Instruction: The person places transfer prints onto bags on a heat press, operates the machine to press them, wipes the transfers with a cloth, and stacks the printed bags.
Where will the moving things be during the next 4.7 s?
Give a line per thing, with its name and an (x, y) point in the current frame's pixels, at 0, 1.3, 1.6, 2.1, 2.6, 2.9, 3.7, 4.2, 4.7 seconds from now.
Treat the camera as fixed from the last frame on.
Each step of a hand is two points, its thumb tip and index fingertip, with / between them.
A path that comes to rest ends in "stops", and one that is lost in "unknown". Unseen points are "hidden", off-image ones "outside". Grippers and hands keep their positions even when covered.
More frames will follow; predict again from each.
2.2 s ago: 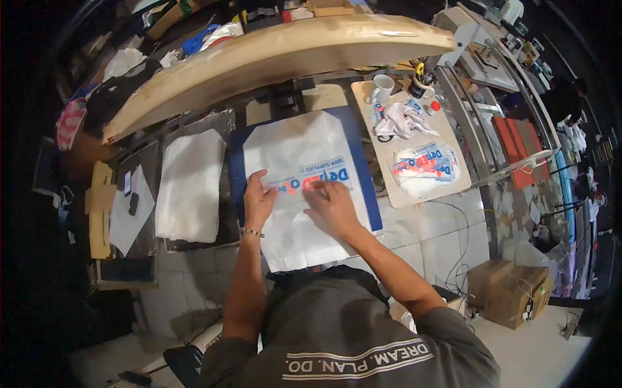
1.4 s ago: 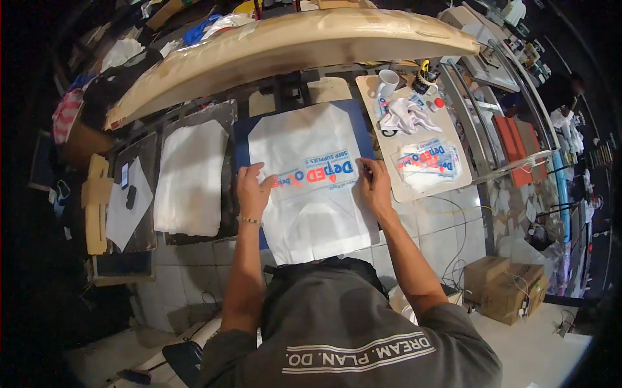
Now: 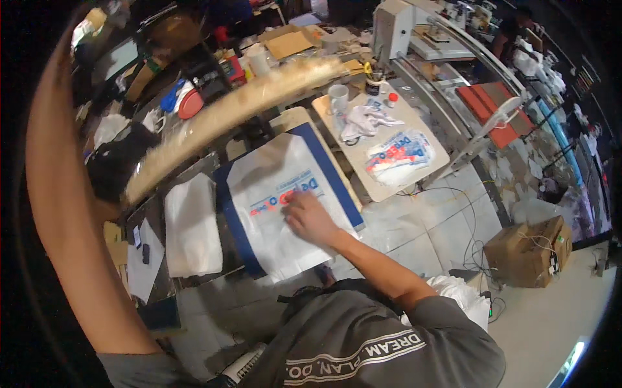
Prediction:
heat press upper platen with lever handle: (233, 112) (297, 173) (290, 176) (280, 196) (276, 197) stops
left hand: (123, 47)/(115, 19) (249, 171)/(234, 166) (254, 175)/(234, 167) (254, 187)/(239, 181) (258, 184)/(246, 181) stops
right hand: (291, 219)/(286, 210) (273, 276)/(274, 270) (267, 276)/(277, 265) (295, 300)/(292, 277) (296, 301)/(297, 274) stops

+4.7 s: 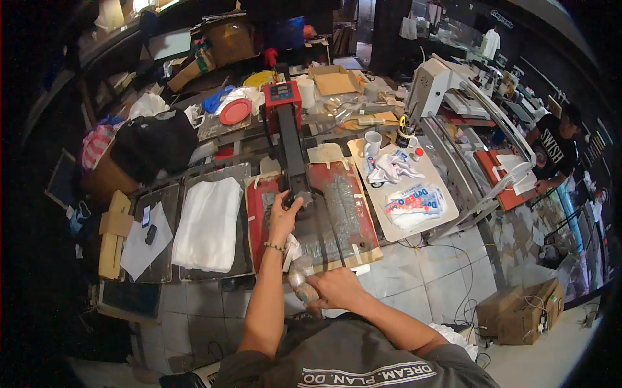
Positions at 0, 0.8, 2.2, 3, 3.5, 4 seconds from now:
white tote bag: hidden hidden (307, 228) (305, 235) (294, 239) (305, 231)
heat press upper platen with lever handle: (309, 213) (315, 211) (288, 121) (302, 122) stops
white wiping cloth: (393, 169) (393, 169) (393, 169) (395, 166) (401, 153) (318, 204)
left hand: (301, 198)/(289, 191) (292, 175)/(282, 166) (331, 229)/(321, 209) (262, 229)/(251, 219) (253, 226)/(238, 214) (305, 217)/(303, 195)
right hand: (309, 306)/(317, 285) (302, 301)/(314, 267) outside (384, 182)/(396, 163) (412, 153)/(410, 149) (335, 218)/(331, 214)

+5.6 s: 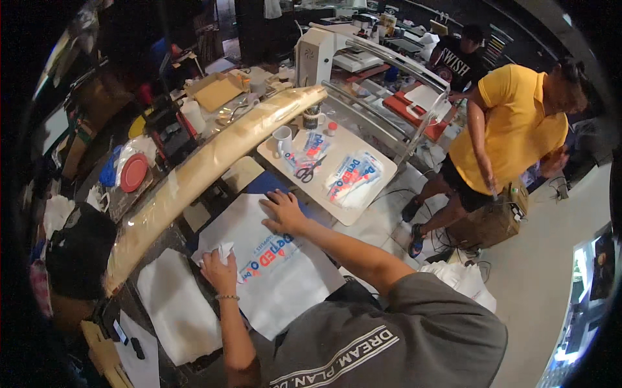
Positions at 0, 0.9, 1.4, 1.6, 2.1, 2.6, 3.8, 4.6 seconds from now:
white wiping cloth: (224, 253) hidden hidden hidden hidden (266, 237) (238, 269) (284, 235)
left hand: (229, 255)/(219, 251) (218, 250)/(204, 247) (219, 247)/(208, 253) (218, 252)/(207, 250) (226, 249)/(215, 245) (283, 255)/(280, 245) (247, 268)/(242, 261) (276, 227)/(264, 225)
right hand: (265, 223)/(262, 200) (244, 218)/(240, 196) (244, 217)/(239, 200) (243, 211)/(238, 195) (248, 210)/(245, 196) (250, 210)/(245, 194) (320, 256)/(317, 238) (314, 256)/(313, 251)

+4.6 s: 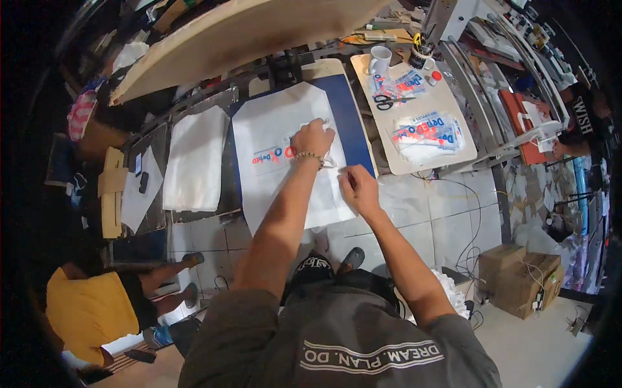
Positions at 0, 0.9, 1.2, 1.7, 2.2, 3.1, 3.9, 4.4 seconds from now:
white wiping cloth: (324, 138) (308, 140) (265, 150) (288, 138) (317, 134) (308, 144) (324, 161) (325, 157)
left hand: (327, 131)/(318, 124) (313, 140)/(312, 129) (271, 157)/(271, 148) (302, 148)/(308, 138) (319, 145)/(325, 132) (318, 153)/(321, 143) (332, 172)/(335, 160) (327, 175)/(332, 165)

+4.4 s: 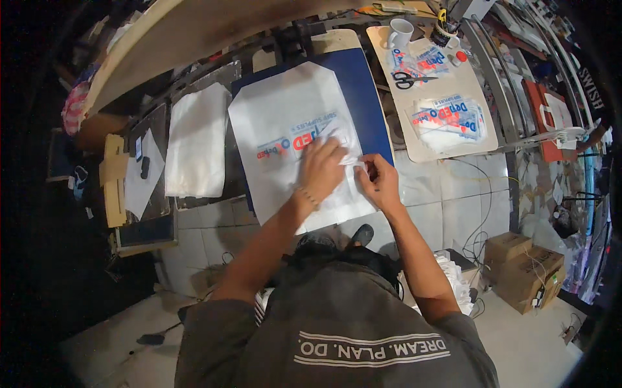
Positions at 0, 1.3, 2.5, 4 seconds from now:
white tote bag: (297, 145) (297, 145) (297, 145) (416, 178)
white wiping cloth: (336, 142) (430, 74) stops
left hand: (338, 162)/(344, 151) (291, 170)/(286, 151) (271, 114)/(273, 114) (301, 231)/(304, 231)
right hand: (359, 169)/(362, 161) (424, 81)/(447, 64) (339, 182)/(337, 167) (436, 185)/(447, 188)

